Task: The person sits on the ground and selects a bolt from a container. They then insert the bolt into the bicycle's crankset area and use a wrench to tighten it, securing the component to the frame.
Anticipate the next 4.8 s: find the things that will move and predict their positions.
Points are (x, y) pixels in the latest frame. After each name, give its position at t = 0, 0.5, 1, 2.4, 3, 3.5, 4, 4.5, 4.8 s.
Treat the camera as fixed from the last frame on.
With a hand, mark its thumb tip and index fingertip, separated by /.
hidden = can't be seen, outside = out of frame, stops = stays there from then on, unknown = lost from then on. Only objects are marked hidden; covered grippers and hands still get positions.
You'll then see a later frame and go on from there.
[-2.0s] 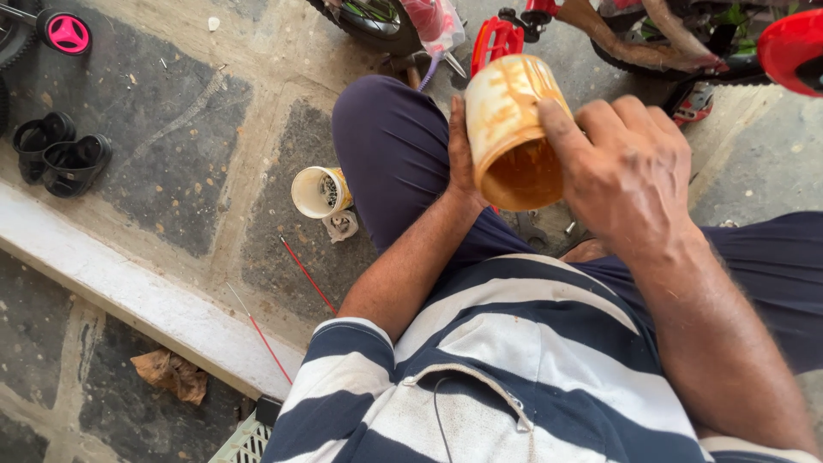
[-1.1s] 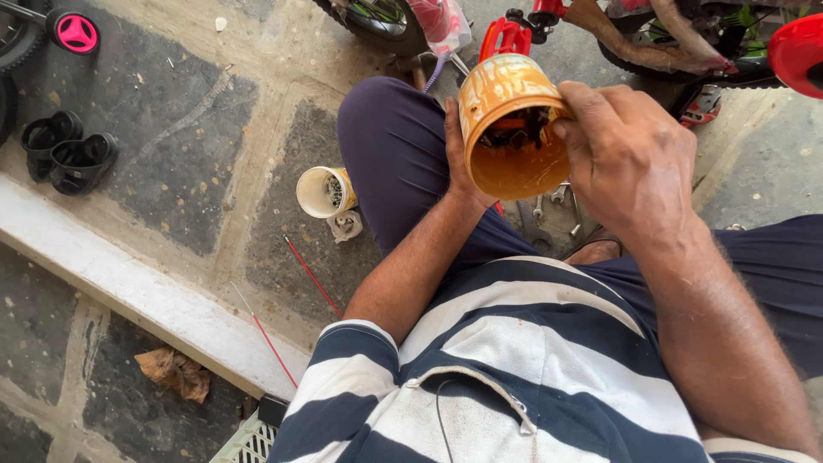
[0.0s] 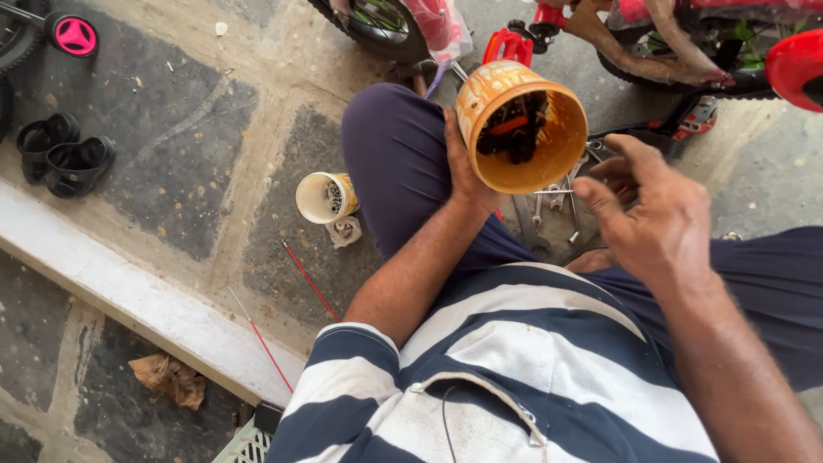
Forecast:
right hand: (574, 181)/(611, 135) (571, 159)/(582, 116) (550, 149)/(546, 123) (539, 161)/(571, 124) (549, 124)/(573, 73) (554, 112)/(568, 72) (575, 115)/(568, 70) (569, 126)/(562, 80) (556, 119)/(569, 80)

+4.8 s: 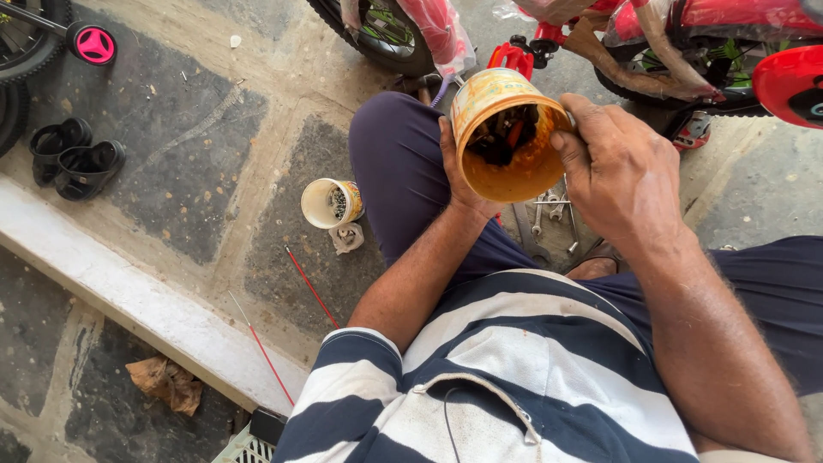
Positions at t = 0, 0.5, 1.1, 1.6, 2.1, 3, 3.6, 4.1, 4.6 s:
orange-stained plastic container: (512, 135) (514, 134) (523, 133) (525, 139) (536, 142) (538, 151) stops
left hand: (440, 124)/(500, 102) (442, 122)/(501, 102) (451, 121)/(510, 108) (450, 123)/(508, 108) (459, 120)/(515, 112) (469, 122)/(522, 117) (476, 123)/(527, 122) stops
right hand: (556, 132)/(568, 96) (561, 137)/(581, 96) (519, 199)/(513, 194) (572, 196)/(573, 178) (576, 176)/(590, 141) (601, 168)/(627, 145) (534, 207)/(530, 195) (544, 203)/(531, 187) (539, 197)/(543, 192)

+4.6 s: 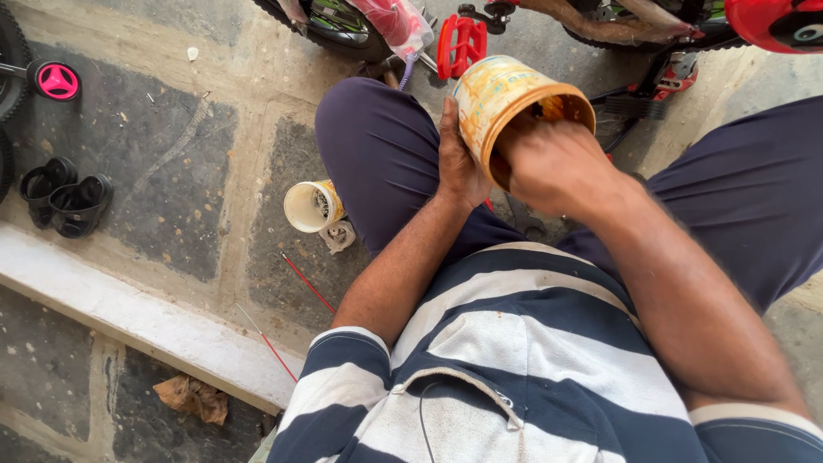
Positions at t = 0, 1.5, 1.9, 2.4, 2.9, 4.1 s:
orange-stained plastic container: (518, 113) (513, 113) (512, 116) stops
left hand: (444, 100)/(495, 88) (432, 103)/(484, 82) (432, 105)/(486, 85) (423, 106)/(478, 84) (422, 107)/(479, 82) (427, 111)/(485, 83)
right hand: (521, 169)/(525, 162) (551, 153)/(590, 102) (562, 140)/(574, 87) (535, 141)/(571, 87) (544, 146)/(558, 89) (554, 139)/(561, 79)

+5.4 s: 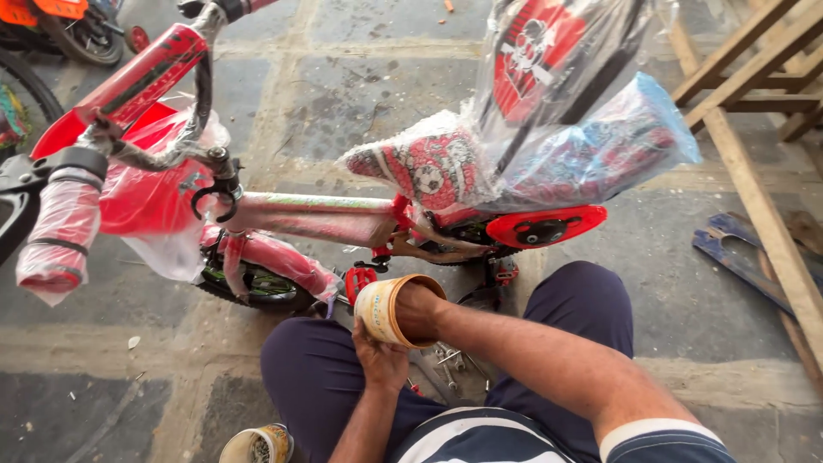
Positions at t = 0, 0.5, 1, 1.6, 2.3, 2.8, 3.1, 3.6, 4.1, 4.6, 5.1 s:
orange-stained plastic container: (396, 311) (396, 312) (396, 323) (398, 329) (408, 336) (426, 330) (408, 328) outside outside outside outside
small metal bolt: hidden hidden hidden hidden hidden hidden (463, 318) (460, 343) (443, 359) (445, 362) hidden
left hand: (356, 319)/(375, 300) (352, 327)/(373, 305) (348, 326)/(372, 301) (347, 336)/(372, 314) (360, 333)/(391, 328) (436, 386)/(411, 336) (417, 363)/(399, 353) outside outside outside (376, 319)/(404, 330)
right hand: (383, 325)/(373, 315) (387, 327)/(371, 314) (391, 337)/(369, 319) (443, 312)/(437, 302) (442, 348)/(438, 341) (455, 335)/(453, 329) (468, 320)/(466, 313) (467, 339)/(464, 331) (449, 362)/(444, 352) (449, 366)/(448, 351) (409, 342)/(414, 329)

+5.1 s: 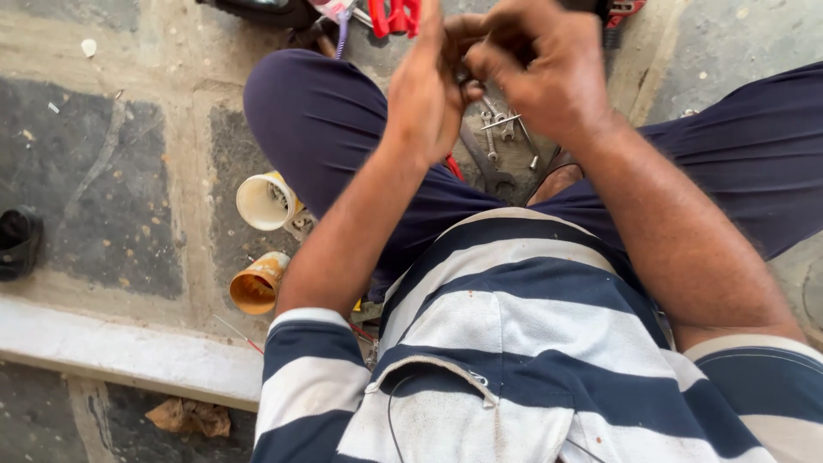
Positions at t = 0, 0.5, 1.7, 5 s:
long silver wrench: (482, 77) (482, 77) (475, 64) outside
red plastic-wrapped children's bicycle: (396, 10) (396, 10) (396, 10) outside
left hand: (425, 6)/(475, 32) outside/(461, 17) outside/(454, 11) outside
right hand: (483, 54)/(495, 29) (513, 135)/(507, 130) (488, 98)/(489, 94) outside

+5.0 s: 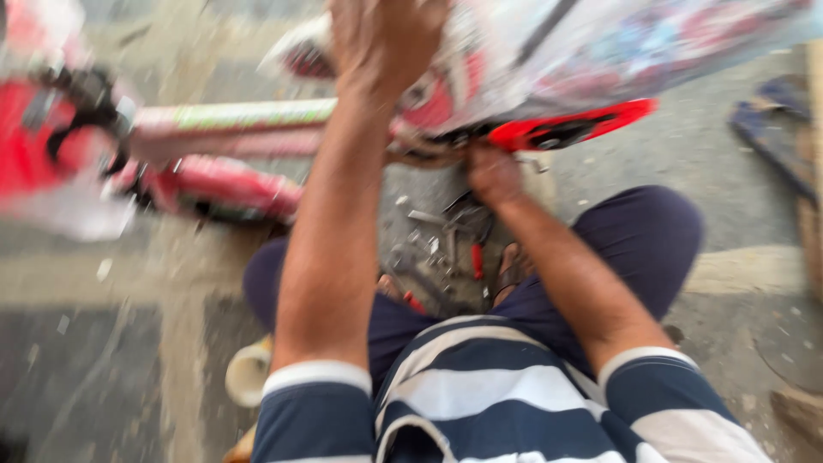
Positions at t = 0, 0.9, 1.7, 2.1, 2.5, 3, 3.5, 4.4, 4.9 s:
long silver wrench: (530, 163) (528, 157) (529, 170) (530, 172) (529, 172) hidden hidden hidden (551, 160)
red plastic-wrapped children's bicycle: (392, 126) (403, 133) (377, 137) (402, 144) (386, 138) (384, 140) (417, 77) (386, 114) (380, 116)
left hand: outside outside outside (430, 45)/(418, 56) (489, 155)/(467, 152) (518, 153)/(513, 153) (516, 130)/(513, 134) (460, 137)/(473, 151) (465, 132)/(468, 148)
right hand: (472, 154)/(471, 149) (464, 148)/(463, 132) (461, 159)/(462, 153) (461, 156)/(465, 150) (458, 172)/(467, 166) (462, 177)/(470, 158) (493, 127)/(486, 119) (484, 142)/(489, 139) (482, 134)/(494, 135)

